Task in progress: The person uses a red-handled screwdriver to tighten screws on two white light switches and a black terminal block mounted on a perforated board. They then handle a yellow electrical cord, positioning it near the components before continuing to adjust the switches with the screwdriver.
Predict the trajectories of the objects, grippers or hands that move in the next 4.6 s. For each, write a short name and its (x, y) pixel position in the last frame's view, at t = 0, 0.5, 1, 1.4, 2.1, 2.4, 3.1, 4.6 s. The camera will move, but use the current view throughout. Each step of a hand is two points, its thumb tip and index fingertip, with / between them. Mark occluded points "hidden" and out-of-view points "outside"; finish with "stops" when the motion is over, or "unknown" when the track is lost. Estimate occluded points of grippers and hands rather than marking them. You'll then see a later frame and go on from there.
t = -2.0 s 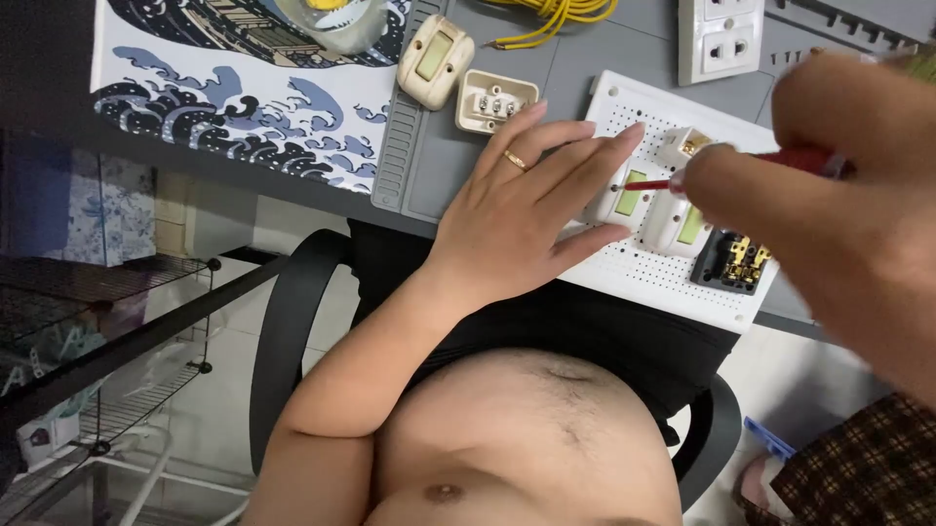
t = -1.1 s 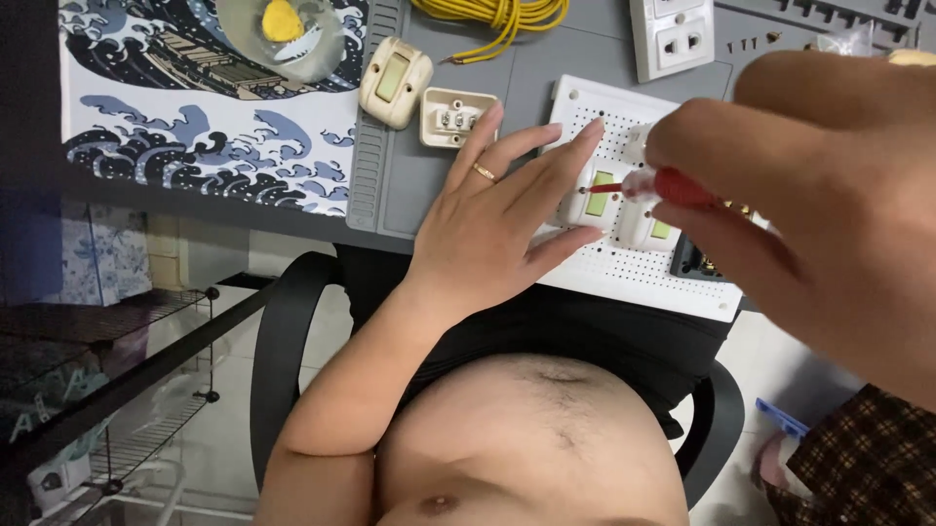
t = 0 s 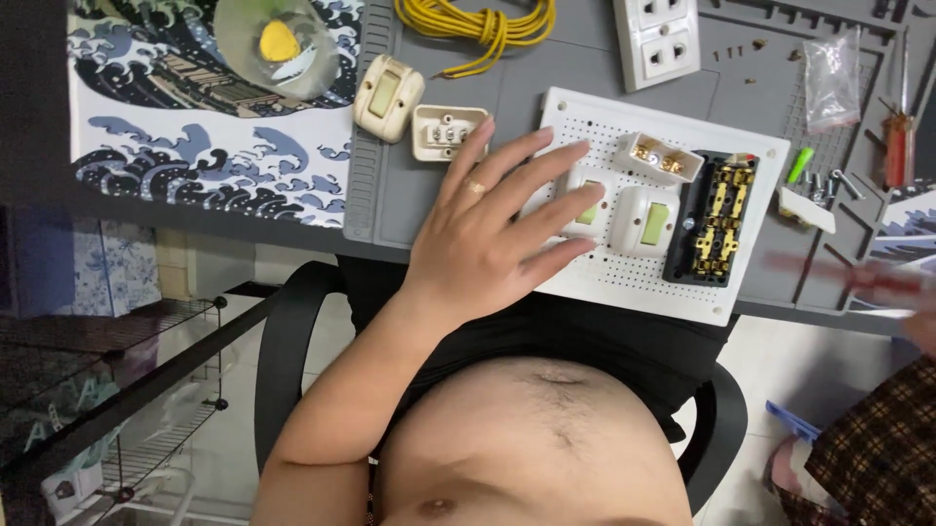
red tester screwdriver: (870, 281) (702, 303) (676, 329) (678, 297) (671, 326) (688, 293) (694, 324) (689, 321)
white perforated board with switches: (651, 205) (663, 204) (667, 201) (670, 200) (669, 199) (669, 200) (666, 200) (675, 199)
left hand: (600, 233)/(597, 194) (592, 236)/(606, 212) (590, 231)/(604, 204) (590, 242)/(590, 223) (591, 236)/(598, 219) (594, 235)/(603, 216) (595, 236)/(588, 221) (599, 239)/(605, 209)
right hand: (820, 278)/(848, 254) (708, 290)/(718, 297) (672, 301)/(703, 323) (691, 280)/(710, 293) (675, 300)/(711, 320) (705, 282)/(725, 296) (695, 291)/(717, 311) (689, 293)/(723, 322)

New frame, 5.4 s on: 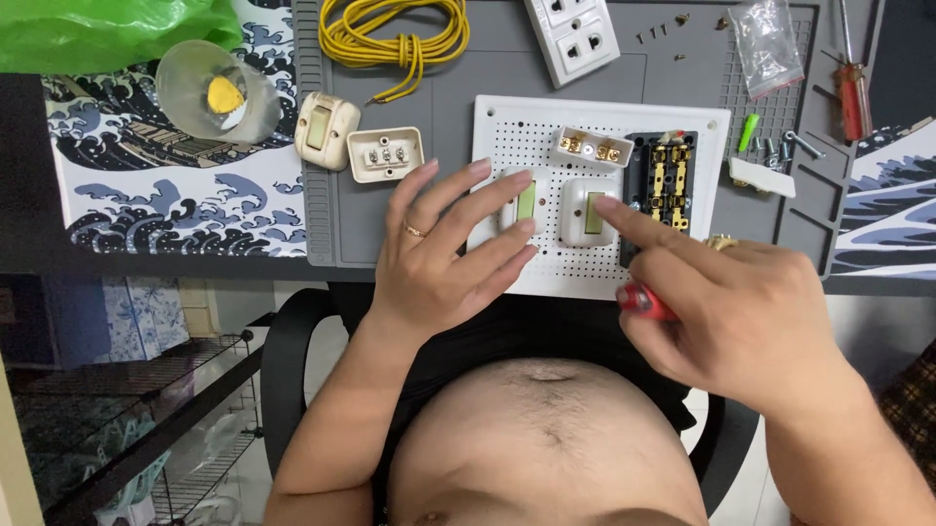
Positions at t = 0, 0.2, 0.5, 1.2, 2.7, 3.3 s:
red tester screwdriver: (642, 302) (646, 313) (637, 316) (636, 311) (651, 338) (610, 346)
left hand: (536, 242)/(530, 231) (536, 232)/(520, 212) (533, 240)/(530, 221) (536, 240)/(538, 222) (541, 242)/(527, 236) (539, 237)/(531, 202)
right hand: (640, 282)/(665, 298) (637, 291)/(668, 308) (630, 294)/(673, 311) (635, 285)/(668, 301) (664, 293)/(676, 324) (603, 337)/(624, 347)

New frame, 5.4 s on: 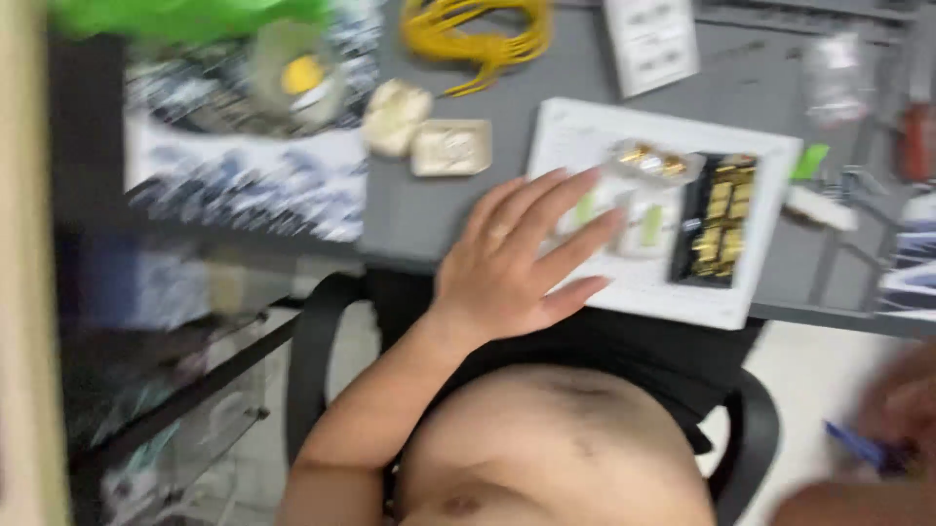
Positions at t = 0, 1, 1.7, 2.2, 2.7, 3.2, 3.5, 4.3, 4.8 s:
red tester screwdriver: hidden outside (888, 224) (802, 205) (739, 191) (768, 230) (746, 231) (773, 226) (777, 234)
white perforated board with switches: (655, 213) (652, 182) (649, 185) (646, 184) (655, 190) (643, 202) stops
left hand: (607, 278)/(621, 216) (608, 252)/(616, 194) (610, 249)/(614, 197) (610, 251)/(615, 196) (614, 253)/(620, 198) (606, 261)/(613, 205) stops
right hand: (886, 412)/(872, 445) outside/(912, 259) (911, 236)/(838, 260) unknown

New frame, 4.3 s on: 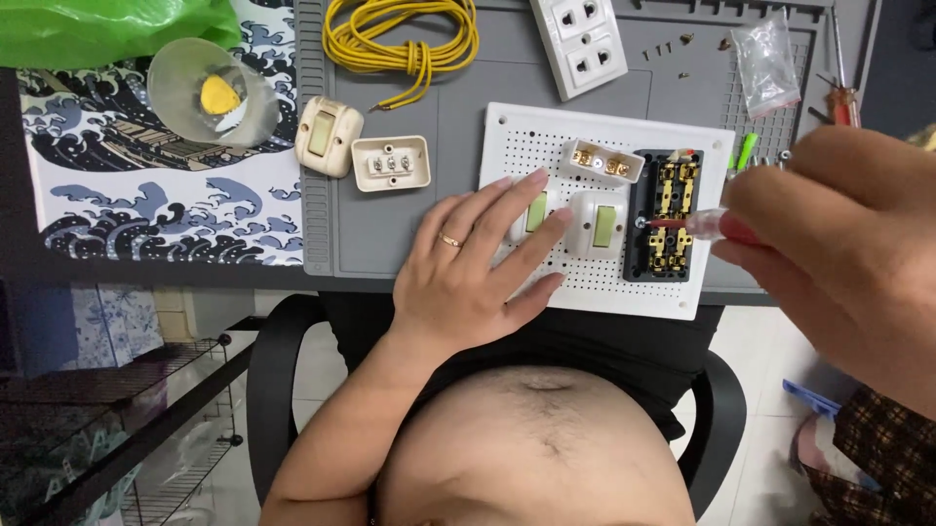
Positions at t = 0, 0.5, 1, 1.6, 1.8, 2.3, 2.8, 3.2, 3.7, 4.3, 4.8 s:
red tester screwdriver: (720, 225) (724, 233) (848, 234) (816, 248) (760, 237) (763, 229) (798, 228) (796, 237) (785, 231) (809, 234) (818, 232)
right hand: (731, 238)/(753, 223) (721, 257)/(740, 233) (847, 217)/(848, 219) (787, 272)/(840, 249) (791, 239)/(808, 242) (811, 240)/(812, 215) (779, 263)/(866, 227) (813, 259)/(859, 227) (838, 234)/(784, 221) (791, 258)/(852, 237) (797, 248)/(890, 245)

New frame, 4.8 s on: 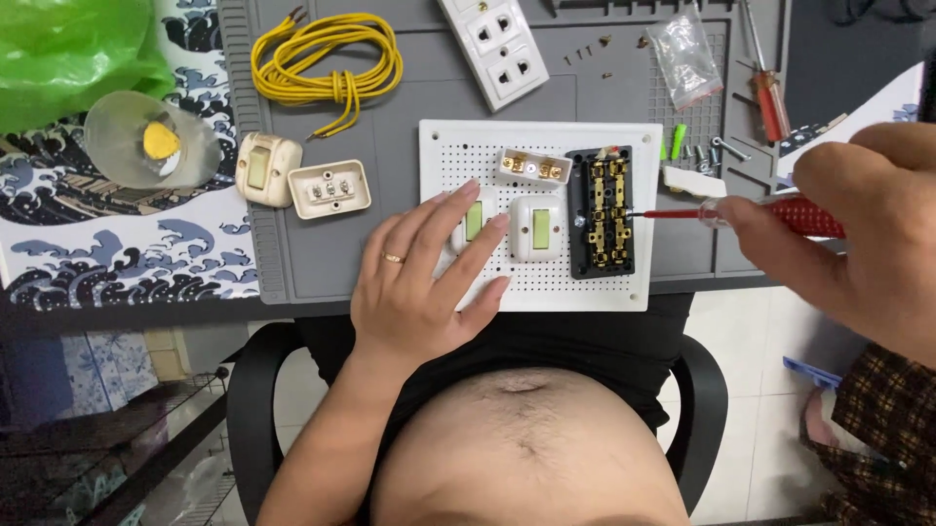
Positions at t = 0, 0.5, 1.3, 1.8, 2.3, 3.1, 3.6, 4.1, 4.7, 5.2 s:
red tester screwdriver: (753, 215) (760, 226) (742, 227) (722, 226) (712, 231) (903, 115) outside (770, 223) (605, 209) (582, 227)
white perforated board with switches: (537, 215) (548, 216) (561, 222) (556, 216) (552, 218) (564, 205) (575, 211) (570, 213) (550, 213) (548, 211)
white fuse cover: (693, 183) (693, 183) (693, 183) (693, 183) (693, 183) (693, 183) (693, 183) (702, 190) (555, 156) (551, 159)
left hand: (503, 274)/(505, 218) (515, 277)/(512, 223) (519, 277)/(514, 226) (522, 274)/(516, 223) (518, 274)/(515, 222) (524, 266)/(522, 214) (547, 270)/(537, 207) (539, 263)/(536, 208) (525, 262)/(513, 231) (524, 269)/(517, 207)
right hand: (735, 233)/(820, 222) (729, 243)/(805, 231) (751, 221)/(854, 271) (791, 213)/(833, 265) (733, 253)/(787, 248) (911, 153)/(875, 138) (891, 168)/(915, 154) (751, 213)/(736, 185) (602, 168)/(607, 179) (621, 177)/(582, 174)

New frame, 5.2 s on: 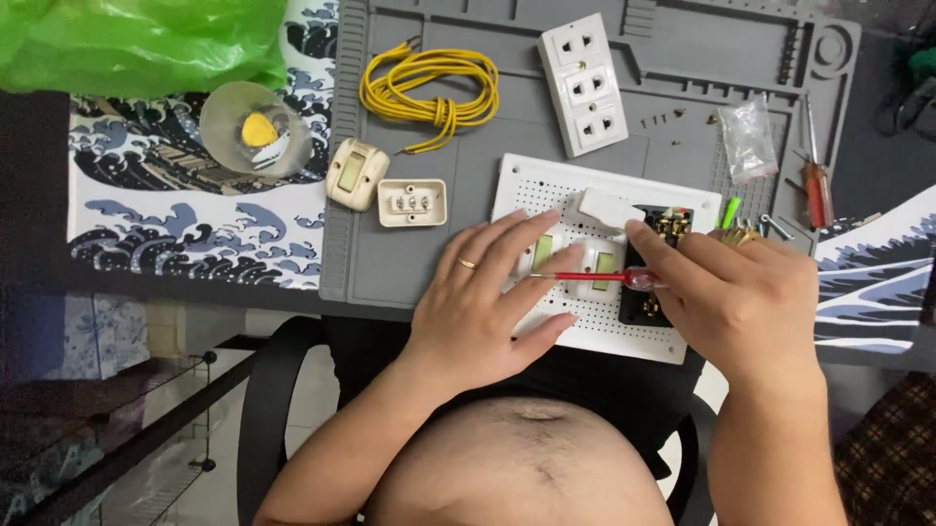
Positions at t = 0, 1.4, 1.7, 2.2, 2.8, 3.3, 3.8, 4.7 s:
red tester screwdriver: (632, 278) outside (929, 296) (843, 299) (906, 214) (897, 247) stops
white fuse cover: (608, 210) (586, 207) stops
coiled yellow electrical cord: (429, 95) (429, 95) (429, 95) (429, 95) (437, 98) (641, 278) (675, 293) (687, 419)
left hand: (571, 307)/(577, 250) (582, 305)/(600, 243) (571, 289)/(592, 240) (492, 249)/(503, 195) (423, 139)/(436, 108) (621, 292)/(627, 270) (666, 314)/(660, 306) (664, 363)/(667, 374)
right hand: (669, 237)/(634, 228) outside (903, 300)/(905, 294) (867, 294)/(843, 281) (865, 261)/(890, 217) (839, 324)/(838, 303) (675, 342)/(683, 330) (777, 368)/(733, 360)

